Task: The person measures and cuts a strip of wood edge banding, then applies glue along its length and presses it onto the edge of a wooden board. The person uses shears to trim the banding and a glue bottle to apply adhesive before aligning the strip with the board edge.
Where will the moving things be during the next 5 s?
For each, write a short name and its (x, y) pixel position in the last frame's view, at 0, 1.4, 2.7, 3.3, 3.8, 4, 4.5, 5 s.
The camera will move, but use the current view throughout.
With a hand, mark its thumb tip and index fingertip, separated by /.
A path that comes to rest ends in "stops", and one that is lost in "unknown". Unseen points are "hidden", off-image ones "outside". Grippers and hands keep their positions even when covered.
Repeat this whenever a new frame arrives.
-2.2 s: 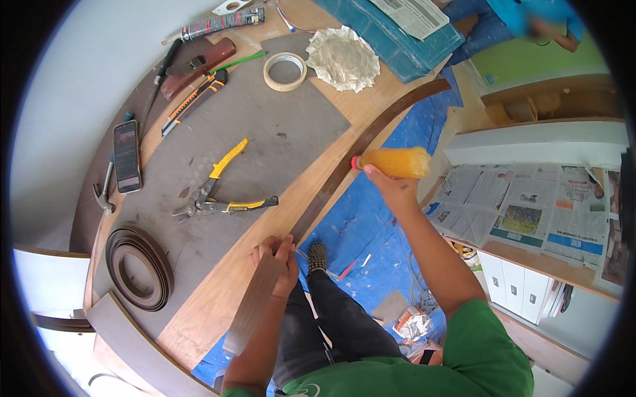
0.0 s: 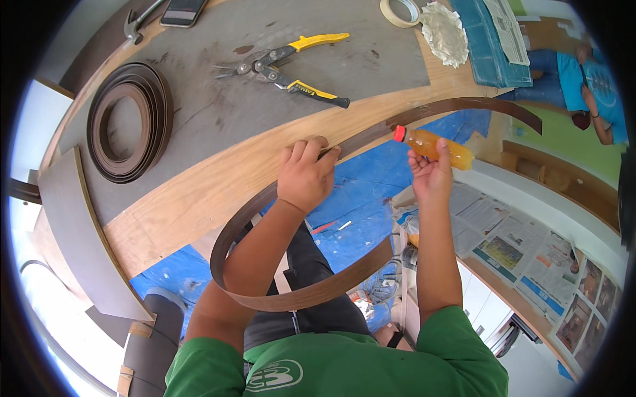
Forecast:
amber glue bottle with red cap: (433, 147) (438, 138) (425, 137) (408, 135) (428, 120) (401, 135) (426, 121) (394, 138)
long brown edge banding strip: (270, 192) (271, 183) (271, 182) (270, 183) (268, 184) (269, 185) (296, 168) (286, 174)
left hand: (330, 163)/(337, 151) (339, 154)/(344, 142) (338, 153)/(343, 142) (337, 155)/(340, 143) (338, 155)/(341, 143) (338, 155)/(341, 143) (277, 197)/(280, 184) (255, 202)/(256, 191)
right hand: (443, 139)/(428, 138) (434, 128)/(432, 127) (400, 132)/(410, 128) (389, 127)/(399, 124) (392, 118)/(403, 118) (382, 123)/(392, 123) (401, 118)/(408, 118) (374, 127)/(385, 127)

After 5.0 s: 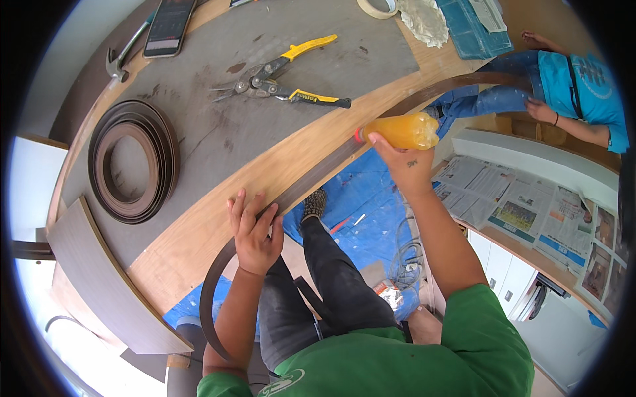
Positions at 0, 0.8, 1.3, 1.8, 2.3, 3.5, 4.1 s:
amber glue bottle with red cap: (399, 131) (397, 144) (409, 142) (413, 141) (441, 109) (386, 140) (382, 148)
right hand: (379, 125)/(388, 123) (368, 144)/(381, 135) (373, 146)/(386, 136) (384, 143)/(399, 131) (417, 105)/(424, 107) (362, 140)/(371, 136) (351, 150)/(358, 147)

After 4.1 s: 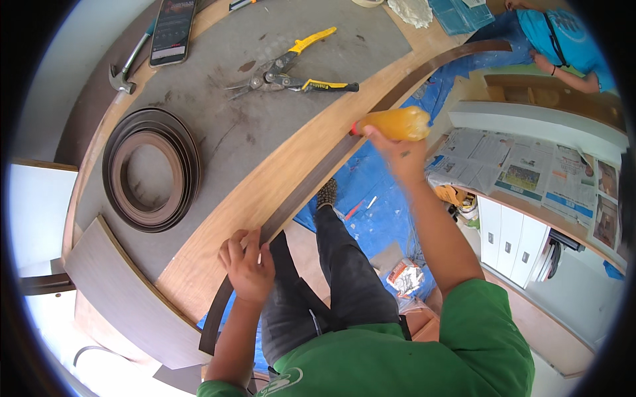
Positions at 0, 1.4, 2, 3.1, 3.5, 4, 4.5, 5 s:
amber glue bottle with red cap: (393, 124) (368, 149) (373, 144) (374, 165) (377, 161) (425, 130) (417, 111) (406, 113)
long brown edge banding strip: (323, 169) (315, 177) (317, 176) (318, 174) (318, 172) (343, 143) (351, 136) (349, 137)
left hand: (262, 248)/(257, 230) (250, 261)/(246, 248) (251, 260)/(247, 247) (251, 260)/(246, 247) (250, 261)/(246, 247) (281, 228)/(281, 211) (297, 215)/(295, 197) (298, 203)/(297, 186)
right hand: (366, 128)/(371, 126) (345, 147)/(354, 142) (343, 146)/(354, 142) (354, 160)/(367, 145) (355, 160)/(365, 149) (414, 124)/(413, 115) (390, 110)/(396, 107) (377, 115)/(384, 112)

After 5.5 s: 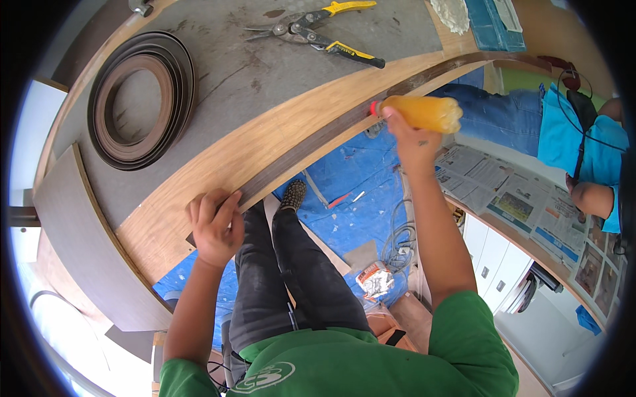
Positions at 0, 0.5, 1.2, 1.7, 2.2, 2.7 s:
amber glue bottle with red cap: (418, 113) (426, 103) (430, 96) (408, 109) (422, 97) (421, 100)
left hand: (232, 209)/(238, 194) (213, 220)/(219, 208) (216, 220)/(218, 207) stops
right hand: (387, 106)/(395, 106) (386, 101)/(393, 104) (399, 92)/(405, 94) (379, 100)/(387, 101) (388, 94)/(396, 98) (380, 102)/(387, 104)

